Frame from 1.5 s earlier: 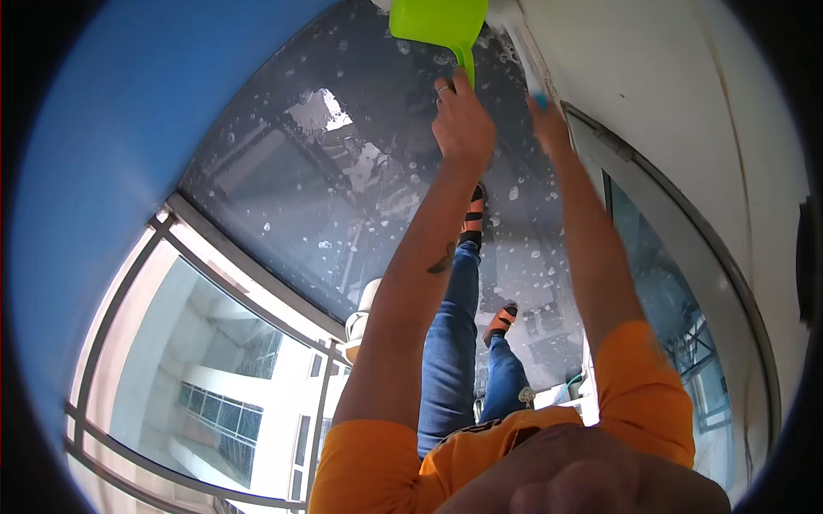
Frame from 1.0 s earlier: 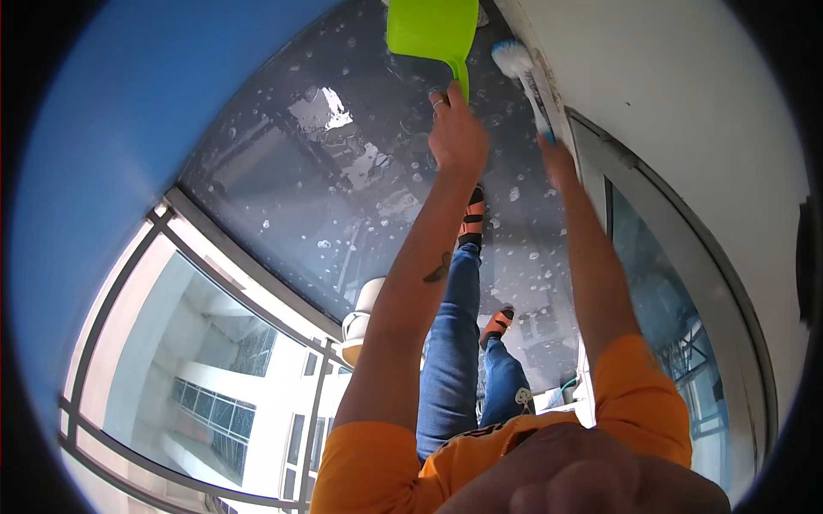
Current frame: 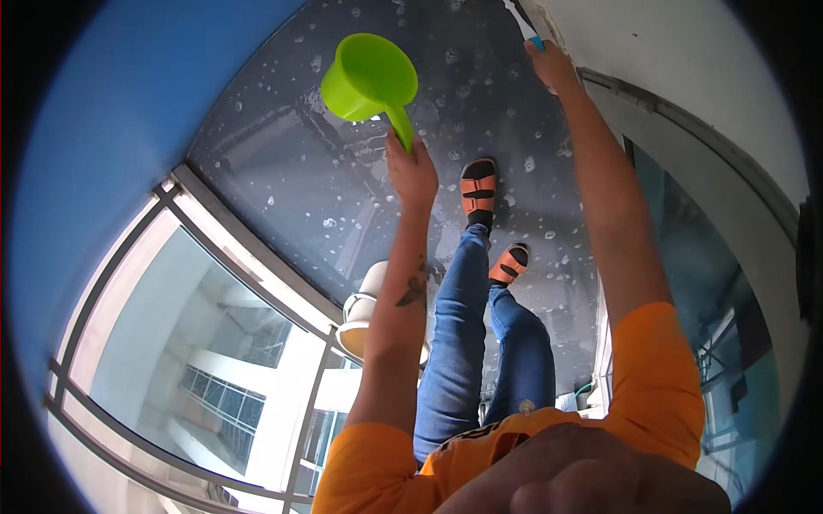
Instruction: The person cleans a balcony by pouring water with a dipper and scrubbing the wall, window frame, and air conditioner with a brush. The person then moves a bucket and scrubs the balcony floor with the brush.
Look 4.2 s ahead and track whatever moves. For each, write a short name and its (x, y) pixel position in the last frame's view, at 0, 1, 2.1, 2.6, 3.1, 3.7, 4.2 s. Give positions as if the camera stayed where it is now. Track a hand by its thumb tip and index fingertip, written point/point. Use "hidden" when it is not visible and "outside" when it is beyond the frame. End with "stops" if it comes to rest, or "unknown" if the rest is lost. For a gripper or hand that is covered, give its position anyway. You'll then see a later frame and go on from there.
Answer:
green plastic dipper: (374, 82) (391, 108) (380, 115) (330, 265) (377, 363) (390, 314) (349, 389)
white and blue scrub brush: (521, 23) (505, 19) (524, 21) (567, 130) (551, 187) (555, 219) (598, 307)
left hand: (417, 136)/(393, 123) (442, 154)/(431, 146) (425, 163)/(409, 151) (369, 312)/(362, 301) (397, 369)/(394, 368) (401, 315)/(406, 315) (374, 407)/(379, 404)
right hand: (529, 43)/(540, 55) (508, 38)/(522, 48) (523, 34)/(527, 55) (575, 182)/(586, 174) (565, 227)/(572, 222) (566, 262)/(574, 244) (592, 365)/(604, 332)

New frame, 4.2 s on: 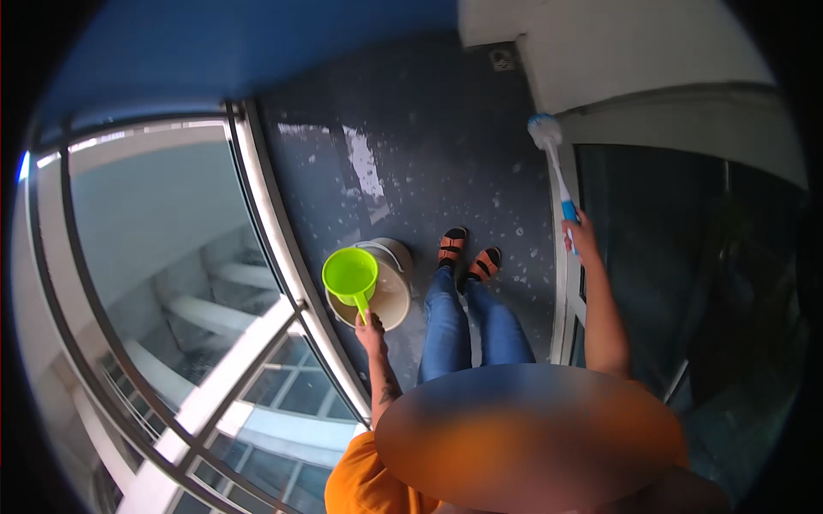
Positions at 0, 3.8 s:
white and blue scrub brush: (558, 173) (710, 106)
right hand: (563, 219)/(566, 204) (727, 156)/(712, 127)

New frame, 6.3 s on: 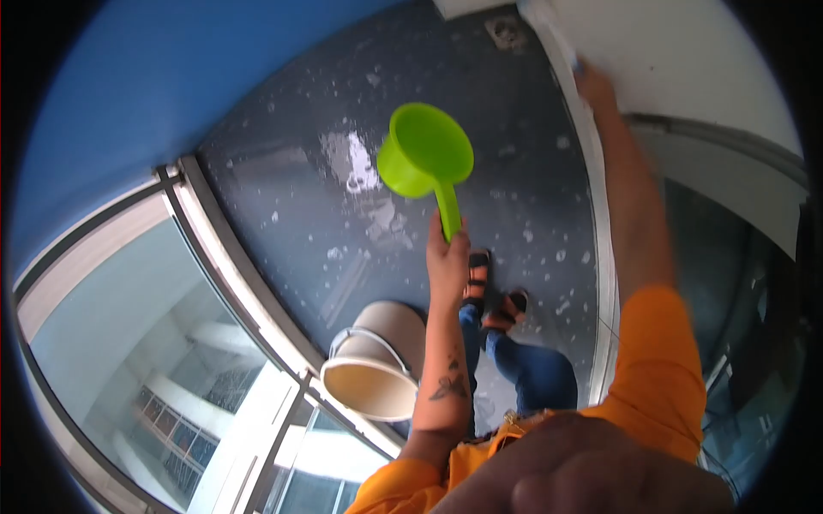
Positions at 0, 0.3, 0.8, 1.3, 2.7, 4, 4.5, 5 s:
green plastic dipper: (427, 155) (411, 155) (412, 148) (457, 150) (469, 140) (432, 205) (389, 211) (397, 282)
white and blue scrub brush: (561, 44) (566, 75) (565, 78) (597, 217) (591, 280) (607, 196) (601, 181) (601, 249)
left hand: (461, 225)/(458, 208) (443, 221)/(438, 202) (444, 217)/(438, 195) (483, 213)/(476, 197) (497, 208)/(484, 186) (459, 279)/(448, 257) (428, 280)/(415, 262) (419, 352)/(421, 334)
right hand: (575, 74)/(579, 60) (575, 105)/(583, 91) (574, 109)/(583, 94) (590, 253)/(602, 244) (585, 271)/(581, 270) (598, 237)/(616, 211) (594, 223)/(610, 200) (588, 290)/(591, 281)

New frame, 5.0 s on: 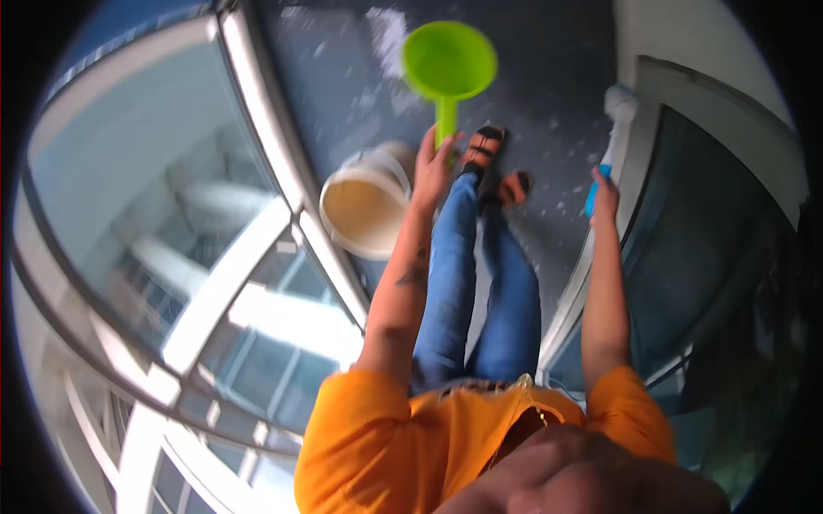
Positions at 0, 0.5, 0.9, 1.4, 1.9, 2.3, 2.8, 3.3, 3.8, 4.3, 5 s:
green plastic dipper: (449, 68) (322, 211) (290, 164) (261, 178) (263, 251) (294, 269) (330, 276) (349, 330) (379, 363) stops
white and blue scrub brush: (613, 141) (464, 146) (336, 164) (287, 191) (261, 265) (295, 265) (350, 293) (362, 330) (376, 346) (362, 284) (382, 337)
beige plastic bucket: (369, 202) (369, 202) (369, 202) (375, 203) (383, 182) (415, 183) (477, 221) (472, 228) stops
left hand: (449, 130)/(452, 121) (347, 245)/(357, 252) (331, 201)/(339, 203) (293, 200)/(303, 199) (255, 246)/(260, 242) (298, 272)/(303, 266) (357, 306)/(362, 306) (372, 341)/(374, 339) (388, 360)/(388, 358) stops
right hand: (595, 167)/(598, 168) (464, 202)/(472, 191) (348, 194)/(353, 170) (375, 256)/(366, 242) (393, 239)/(385, 231) (430, 234)/(427, 227) (478, 271)/(474, 255) (371, 339)/(373, 334) (386, 347)/(384, 341) (370, 285)/(362, 282) (388, 332)/(384, 330)

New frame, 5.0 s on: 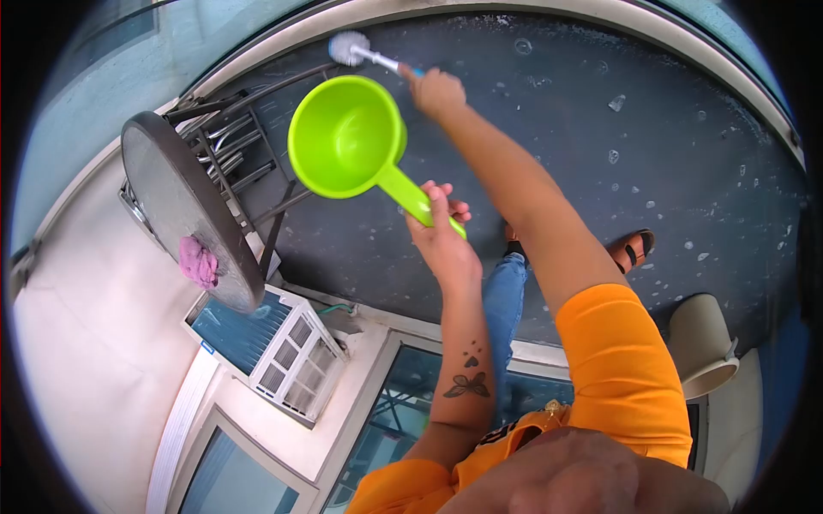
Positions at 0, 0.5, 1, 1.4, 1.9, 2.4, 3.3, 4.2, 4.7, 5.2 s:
green plastic dipper: (352, 141) (367, 149) (373, 145) (387, 131) (410, 124) (444, 116) (589, 105) (494, 105) (456, 81) (404, 103)
white and blue scrub brush: (379, 59) (733, 146) (435, 107) (729, 193) (504, 115) (669, 179) (586, 171) (496, 101) (697, 115) (591, 106)
left hand: (434, 186)/(429, 180) (433, 195)/(433, 191) (452, 191)/(445, 185) (459, 183)/(454, 177) (486, 187)/(472, 180) (507, 177)/(495, 171) (618, 183)/(599, 170) (553, 167)/(533, 155) (534, 143)/(516, 134) (489, 144)/(474, 136)
right hand: (417, 81)/(410, 63) (729, 191)/(739, 179) (476, 132)/(485, 120) (712, 233)/(719, 235) (533, 161)/(541, 157) (651, 225)/(658, 228) (595, 227)/(604, 227) (524, 140)/(533, 134) (722, 160)/(731, 160) (638, 161)/(648, 147)

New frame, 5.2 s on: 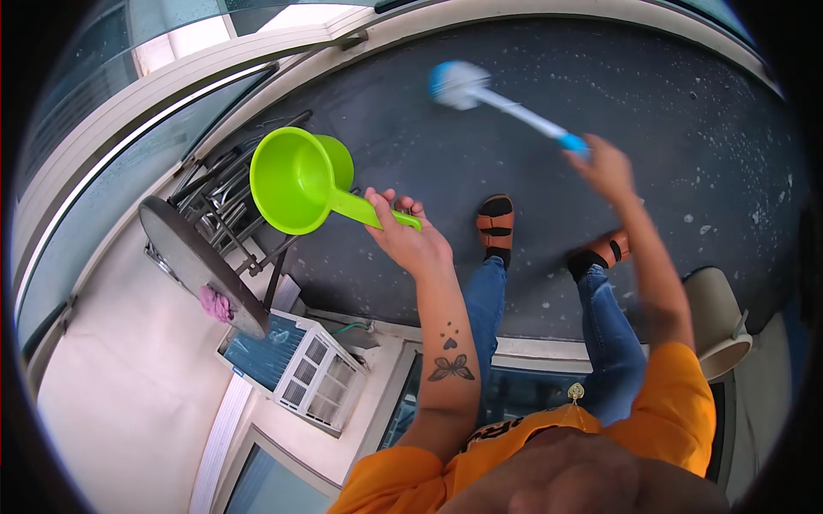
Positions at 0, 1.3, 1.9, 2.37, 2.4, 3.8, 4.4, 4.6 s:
green plastic dipper: (305, 182) (529, 116) (767, 160) (754, 114) (755, 115) (786, 159) hidden hidden
white and blue scrub brush: (512, 109) (690, 135) (731, 169) hidden hidden (736, 270) (797, 227) hidden
left hand: (372, 195)/(370, 187) (566, 172)/(557, 167) (741, 261)/(731, 244) (758, 188)/(745, 175) (760, 188)/(747, 175) (786, 232)/(780, 224) unknown
right hand: (571, 151)/(584, 132) (695, 188)/(698, 195) (727, 213)/(727, 210) unknown

